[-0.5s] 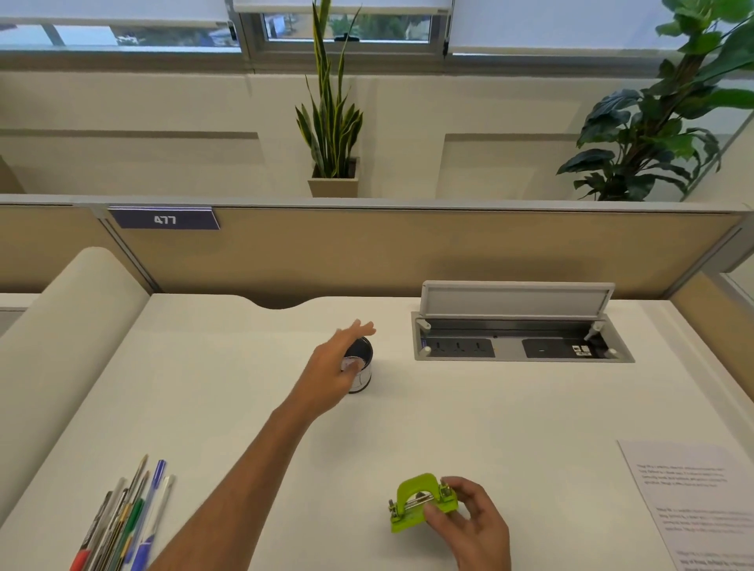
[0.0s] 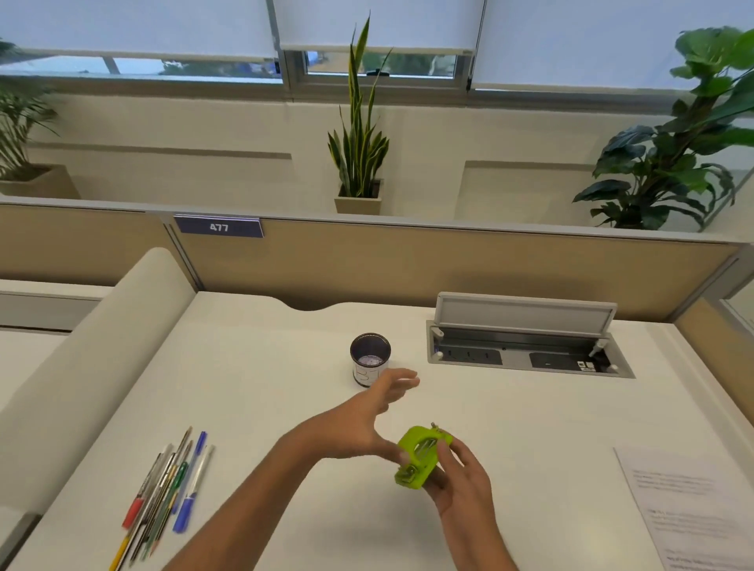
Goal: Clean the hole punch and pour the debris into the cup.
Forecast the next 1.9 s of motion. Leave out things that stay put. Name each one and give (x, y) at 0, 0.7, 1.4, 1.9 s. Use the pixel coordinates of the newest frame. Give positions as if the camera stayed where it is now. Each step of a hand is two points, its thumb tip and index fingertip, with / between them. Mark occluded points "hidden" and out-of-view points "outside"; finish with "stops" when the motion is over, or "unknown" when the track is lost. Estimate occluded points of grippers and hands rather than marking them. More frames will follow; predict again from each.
green hole punch: (422, 456) (344, 553) (235, 503) (238, 501)
left hand: (415, 461)/(420, 378) outside/(358, 507) (231, 535)/(249, 466) (230, 529)/(252, 463)
right hand: (437, 444)/(429, 431) (358, 526)/(346, 511) (339, 528)/(329, 525) (261, 547)/(271, 492)

